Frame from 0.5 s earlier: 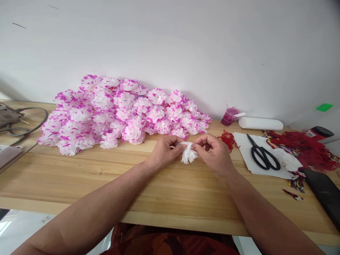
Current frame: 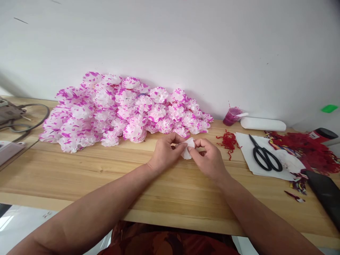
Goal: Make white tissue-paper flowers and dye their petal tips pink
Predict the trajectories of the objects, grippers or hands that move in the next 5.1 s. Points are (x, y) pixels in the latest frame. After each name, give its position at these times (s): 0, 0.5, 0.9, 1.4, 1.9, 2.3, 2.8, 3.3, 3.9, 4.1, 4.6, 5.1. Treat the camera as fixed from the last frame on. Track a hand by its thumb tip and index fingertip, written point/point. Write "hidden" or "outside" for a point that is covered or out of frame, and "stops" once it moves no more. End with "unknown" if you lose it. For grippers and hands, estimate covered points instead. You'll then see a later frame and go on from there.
white tissue-paper flower: (188, 148) (189, 148) (188, 146) (188, 146) (188, 146) (190, 145) (188, 147) (189, 148) (189, 148) (189, 147) (195, 141) (193, 149)
left hand: (187, 144)/(183, 145) (189, 145)/(183, 145) (186, 137)/(181, 143) (189, 142)/(182, 146) (189, 140)/(184, 144) (190, 145)/(183, 147) (188, 142)/(183, 145) (187, 138)/(183, 144) (190, 142)/(182, 146) (189, 141)/(182, 145) (187, 137)/(185, 138) (191, 147)/(191, 146)
right hand: (189, 147)/(193, 150) (190, 146)/(195, 150) (190, 147)/(194, 150) (189, 148)/(194, 151) (190, 146)/(195, 150) (190, 145)/(193, 148) (190, 146)/(194, 150) (190, 144)/(195, 149) (190, 144)/(194, 149) (190, 143)/(193, 149) (201, 139)/(204, 140) (197, 143)/(199, 144)

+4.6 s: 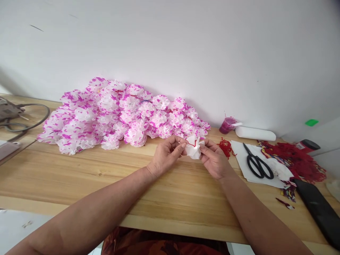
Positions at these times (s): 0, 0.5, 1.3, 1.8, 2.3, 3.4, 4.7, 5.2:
white tissue-paper flower: (194, 147) (192, 154) (193, 159) (185, 152) (183, 147) (180, 141) (184, 145) (187, 149)
left hand: (187, 143)/(185, 144) (190, 152)/(190, 152) (187, 154)/(186, 156) (188, 155)/(186, 153) (187, 150)/(186, 148) (180, 148)/(179, 147) (188, 149)/(184, 153) (192, 154)/(190, 156)
right hand: (200, 145)/(202, 146) (196, 149)/(197, 150) (194, 152)/(196, 153) (201, 149)/(195, 145) (188, 156)/(189, 143) (192, 145)/(190, 148) (184, 155)/(184, 150) (184, 157)/(184, 161)

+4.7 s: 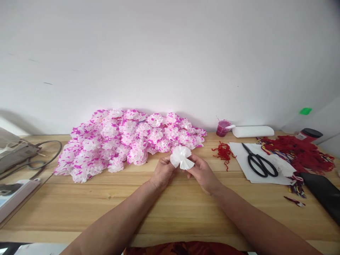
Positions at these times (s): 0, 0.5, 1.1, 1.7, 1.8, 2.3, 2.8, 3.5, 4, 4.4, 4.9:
white tissue-paper flower: (181, 157) (184, 161) (186, 166) (186, 167) (185, 167) (185, 165) (181, 159) (183, 162) stops
left hand: (184, 161)/(183, 164) (188, 165)/(188, 167) (188, 171)/(188, 171) (185, 168)/(184, 169) (184, 167)/(183, 168) (186, 168)/(185, 167) (181, 162)/(182, 160) (184, 166)/(183, 166) stops
right hand: (182, 167)/(182, 162) (182, 169)/(184, 172) (190, 163)/(192, 163) (191, 161)/(190, 163) (194, 161)/(192, 162) (197, 151)/(183, 160) (190, 159)/(187, 152) (185, 167)/(182, 165) (187, 163)/(195, 173) (182, 170)/(182, 159) (185, 164)/(186, 161)

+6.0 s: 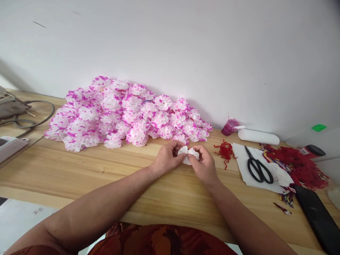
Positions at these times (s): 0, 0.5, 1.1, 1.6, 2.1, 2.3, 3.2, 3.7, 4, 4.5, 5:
left hand: (188, 155)/(185, 148) (188, 149)/(184, 151) (184, 142)/(182, 148) (183, 142)/(181, 148) (184, 143)/(180, 152) (184, 142)/(182, 152) (188, 149)/(186, 155) (187, 151)/(183, 158) (189, 152)/(187, 158) stops
right hand: (188, 154)/(190, 152) (187, 156)/(190, 155) (189, 155)/(193, 155) (192, 152)/(197, 151) (191, 152)/(197, 151) (191, 152)/(196, 152) (191, 155)/(191, 153) (192, 155)/(192, 152) (190, 157)/(188, 155) (190, 157)/(189, 158) (190, 157)/(190, 158)

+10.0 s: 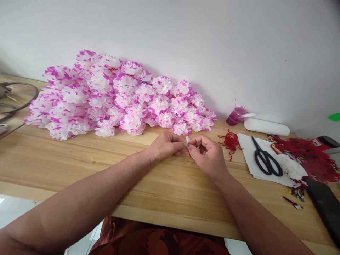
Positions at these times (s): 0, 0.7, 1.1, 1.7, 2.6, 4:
left hand: (190, 145)/(189, 149) (189, 144)/(187, 146) (189, 144)/(187, 146) (189, 144)/(186, 146) (189, 144)/(185, 144) (187, 142)/(180, 141)
right hand: (190, 146)/(189, 145) (191, 146)/(192, 145) (194, 146)/(194, 147) stops

